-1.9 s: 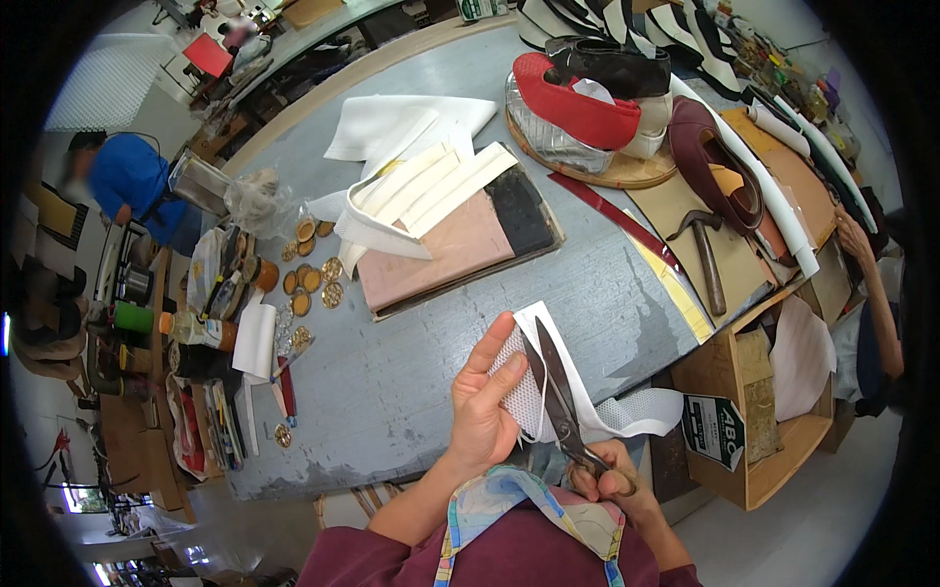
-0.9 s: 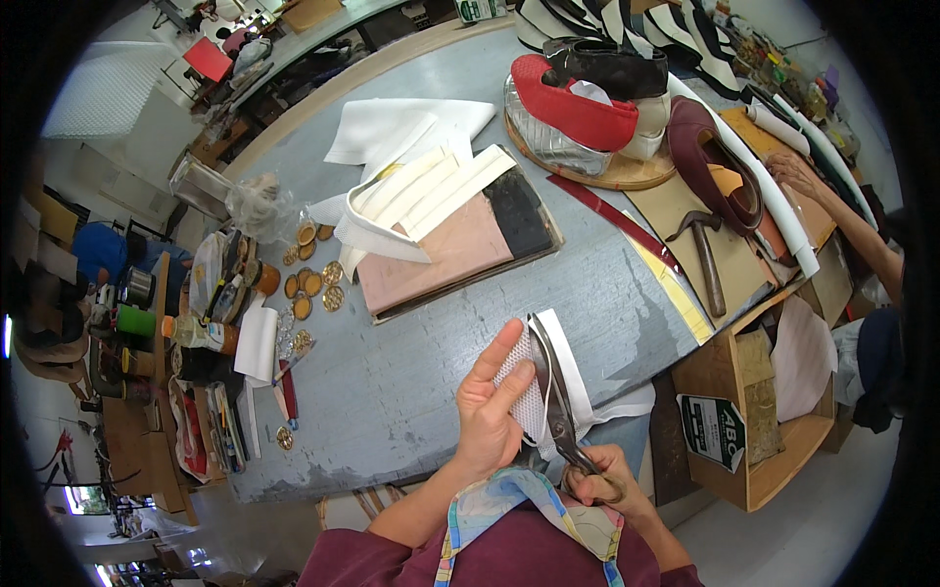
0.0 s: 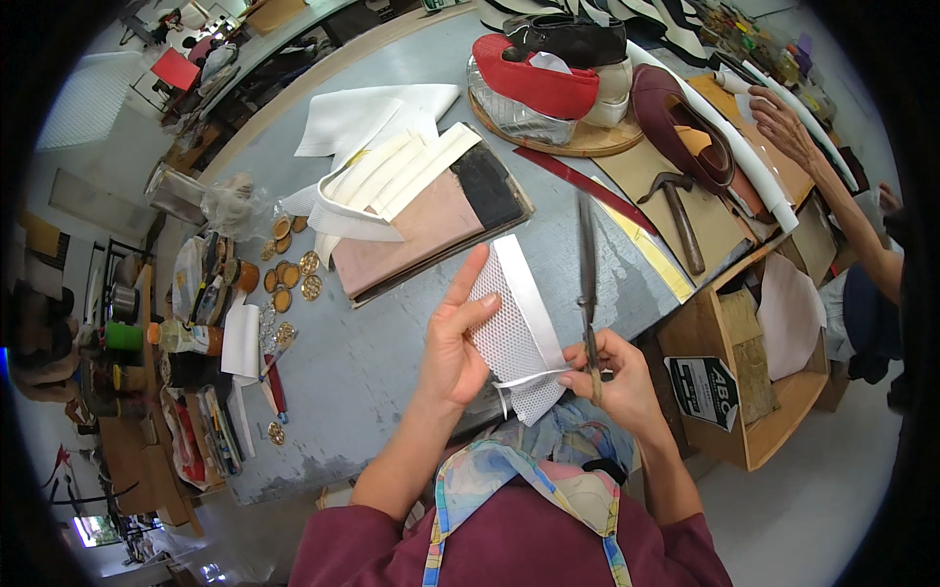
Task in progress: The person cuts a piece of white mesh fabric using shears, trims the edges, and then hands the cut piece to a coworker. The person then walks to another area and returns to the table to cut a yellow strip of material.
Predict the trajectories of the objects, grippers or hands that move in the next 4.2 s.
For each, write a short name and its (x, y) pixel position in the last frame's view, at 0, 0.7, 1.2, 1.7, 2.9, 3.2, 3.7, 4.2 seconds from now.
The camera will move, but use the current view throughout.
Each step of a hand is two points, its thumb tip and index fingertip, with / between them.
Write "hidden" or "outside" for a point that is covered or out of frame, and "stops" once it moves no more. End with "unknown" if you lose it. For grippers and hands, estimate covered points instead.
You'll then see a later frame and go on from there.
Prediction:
large metal shears: (587, 305) (598, 280) (591, 292) (610, 274) (562, 414) (561, 413) (559, 414) (585, 389)
white mesh fabric piece with solid trim: (517, 335) (529, 340) (529, 346) (537, 349) (484, 335) (491, 338) (493, 338) (499, 342)
thin white trimmed strip: (521, 382) (516, 356) (501, 333) (457, 309) hidden hidden hidden hidden
left hand: (494, 304)/(487, 251) (537, 375)/(538, 346) (511, 337)/(523, 334) (442, 352)/(419, 301) (472, 328)/(472, 313) (480, 332)/(483, 318) stops
right hand: (562, 380)/(583, 367) (563, 367)/(583, 357) (564, 380)/(582, 366) (570, 363)/(586, 350) (638, 445)/(613, 469) (631, 449)/(610, 467) (612, 457)/(607, 466) (595, 463)/(612, 455)

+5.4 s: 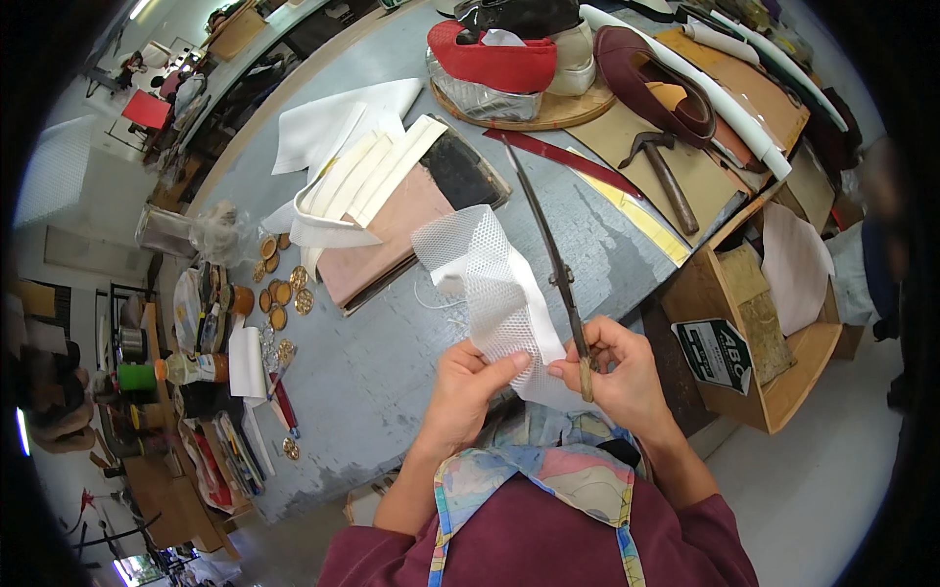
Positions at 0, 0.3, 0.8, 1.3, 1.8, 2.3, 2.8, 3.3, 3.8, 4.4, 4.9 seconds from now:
large metal shears: (561, 276) (607, 322) (577, 398) (580, 394) (581, 391) (577, 391) (569, 404) (584, 397) (593, 398) stops
white mesh fabric piece with solid trim: (495, 301) (463, 285) (460, 263) (461, 265) (470, 276) (468, 278) (461, 279) (472, 285) (480, 289) (486, 295) (485, 297)
left hand: (520, 356)/(521, 327) (476, 315)/(470, 289) (473, 294)/(464, 262) (480, 300)/(471, 267) (491, 311)/(483, 281) (487, 313)/(482, 284) (462, 291)/(469, 279) (488, 311)/(486, 289) (500, 319)/(496, 298) (496, 326)/(496, 299) (500, 333)/(497, 307)
right hand: (554, 370)/(577, 362) (575, 422)/(620, 407) (636, 459)/(622, 453) (654, 434)/(627, 448) (653, 430)/(624, 441) (623, 449)/(621, 441) (611, 461)/(612, 449) (653, 437)/(629, 449) (660, 429)/(639, 448) (662, 433)/(640, 449) (649, 436)/(633, 445)

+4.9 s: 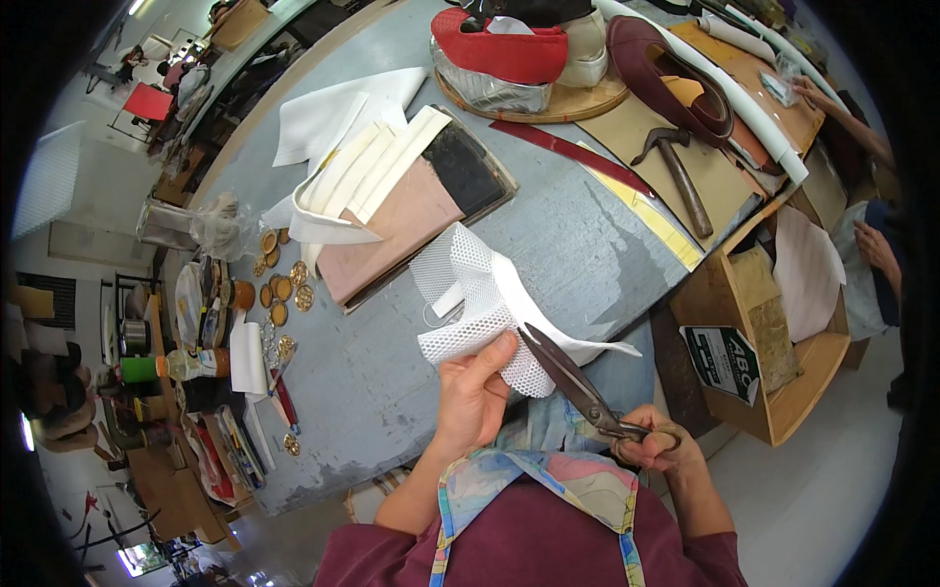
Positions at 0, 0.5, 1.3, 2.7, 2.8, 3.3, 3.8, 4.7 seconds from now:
large metal shears: (596, 411) (600, 414) (597, 281) (571, 392) (571, 392) (578, 388) (578, 386) (583, 392)
white mesh fabric piece with solid trim: (488, 301) (485, 298) (532, 280) (453, 242) (452, 243) (467, 247) (467, 252) (462, 255)
left hand: (502, 340)/(500, 311) (499, 337)/(497, 310) (511, 356)/(523, 321) (459, 286)/(471, 266) (460, 286)/(474, 267) (478, 298)/(497, 279) stops
right hand: (651, 448)/(635, 454) (632, 470)/(645, 456) (557, 384)/(583, 374) (642, 450)/(609, 454) (650, 443)/(614, 452) (653, 439)/(620, 447) (634, 446)/(619, 443) (651, 447)/(625, 451)

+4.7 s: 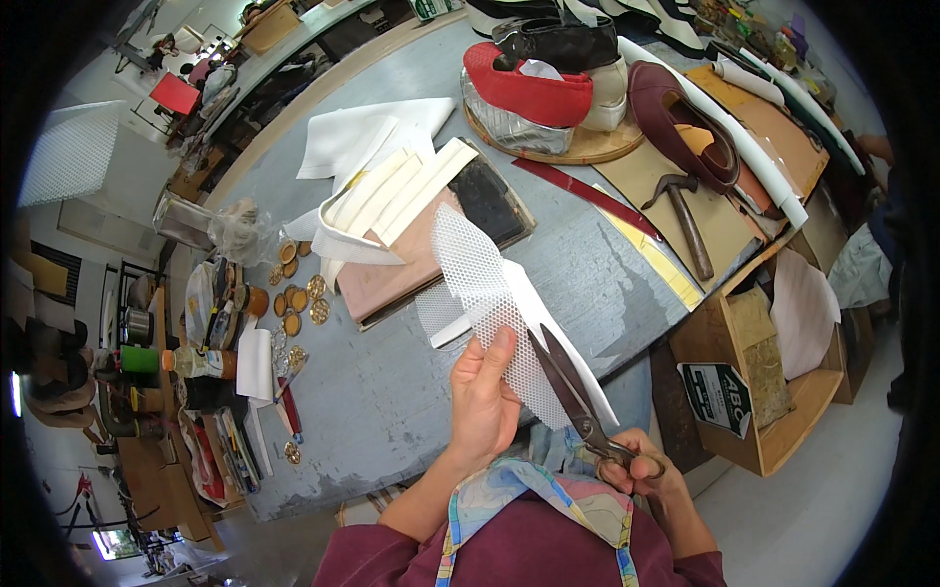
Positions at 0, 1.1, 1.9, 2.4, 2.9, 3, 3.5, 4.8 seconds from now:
large metal shears: (585, 420) (579, 418) (584, 414) (610, 402) (625, 406) (619, 415) (609, 403) (604, 420)
white mesh fabric piece with solid trim: (485, 286) (487, 293) (481, 277) (476, 272) (481, 268) (482, 265) (511, 279) (491, 259)
left hand: (497, 333)/(514, 315) (513, 345)/(521, 328) (498, 319)/(507, 296) (487, 306)/(498, 283) (483, 293)/(506, 264) (488, 290)/(511, 261) (556, 352)/(568, 316) (533, 306)/(533, 283)
right hand: (646, 471)/(621, 476) (634, 467)/(611, 473) (647, 467)/(618, 471) (683, 452)/(635, 468) (680, 449)/(650, 473) (679, 462)/(648, 476) (679, 452)/(639, 463) (661, 480)/(630, 477)

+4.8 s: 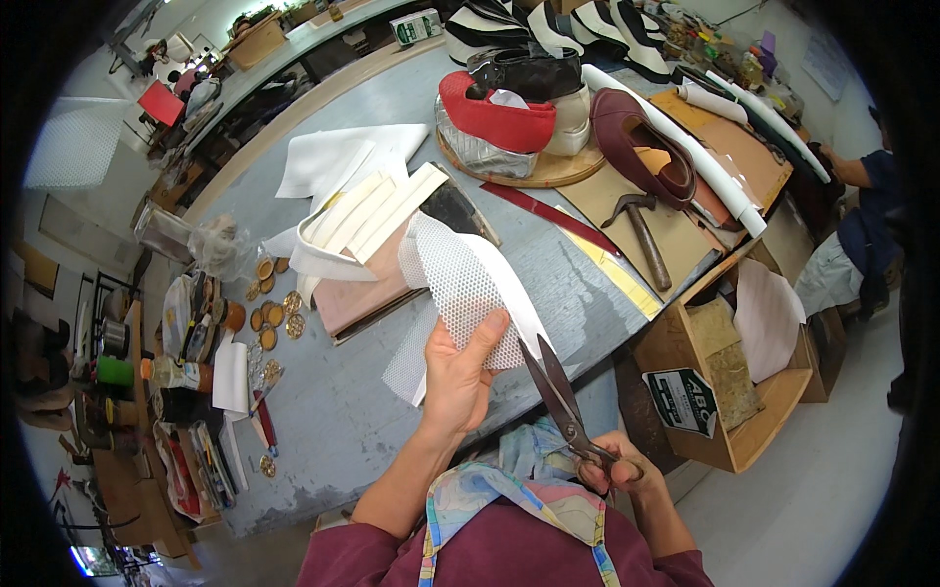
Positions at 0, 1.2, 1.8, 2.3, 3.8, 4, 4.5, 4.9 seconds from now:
white mesh fabric piece with solid trim: (458, 271) (461, 275) (462, 276) (464, 281) (464, 283) stops
left hand: (496, 313)/(497, 294) (492, 312)/(497, 295) (501, 322)/(499, 301) (504, 330)/(504, 308) (496, 330)/(503, 314) (498, 329)/(505, 313) (508, 340)/(515, 326) (507, 335)/(512, 319)

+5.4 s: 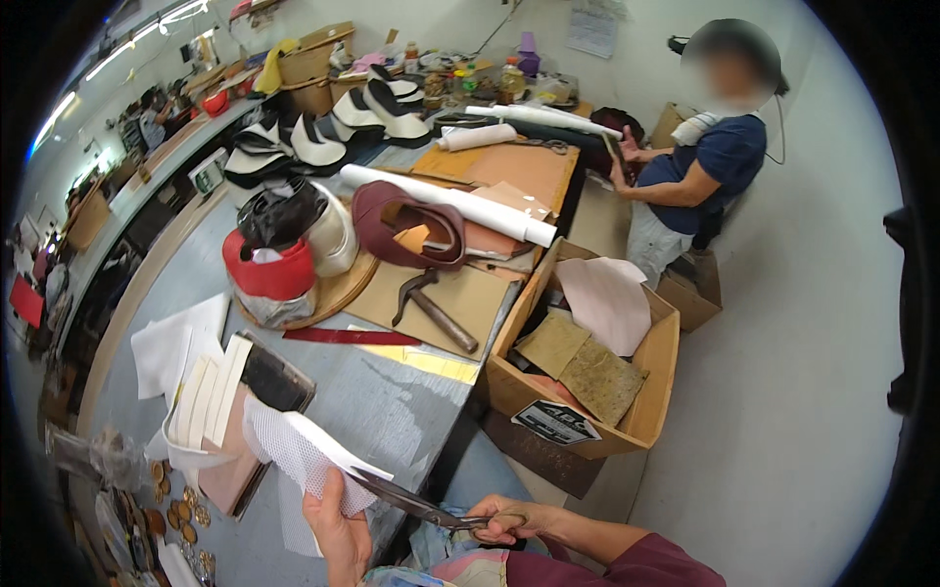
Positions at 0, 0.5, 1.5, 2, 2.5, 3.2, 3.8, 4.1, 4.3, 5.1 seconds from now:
large metal shears: (430, 512) (423, 515) (409, 518) (423, 508) (433, 512) (436, 515) (436, 516) (434, 450) (416, 409) (367, 392)
white mesh fabric piece with solid trim: (298, 448) (296, 448) (275, 451) (272, 455) (274, 452) (289, 457) (282, 461) (207, 478) (150, 495) (216, 499)
left hand: (329, 471)/(327, 454) (319, 471)/(327, 456) (288, 470)/(301, 460) (296, 466)/(298, 453) (309, 464)/(313, 454) (320, 471)/(330, 460) (314, 477)/(317, 462) (249, 515)/(251, 491) (216, 561)/(197, 526) (246, 546)/(243, 535)
right hand: (491, 529)/(485, 539) (470, 543)/(485, 540) (453, 551)/(481, 536) (471, 550)/(487, 536) (493, 530)/(497, 534) (491, 528)/(491, 536) (485, 547)/(499, 534) (461, 498)/(491, 486) (438, 455)/(475, 439) (393, 418)/(394, 403)

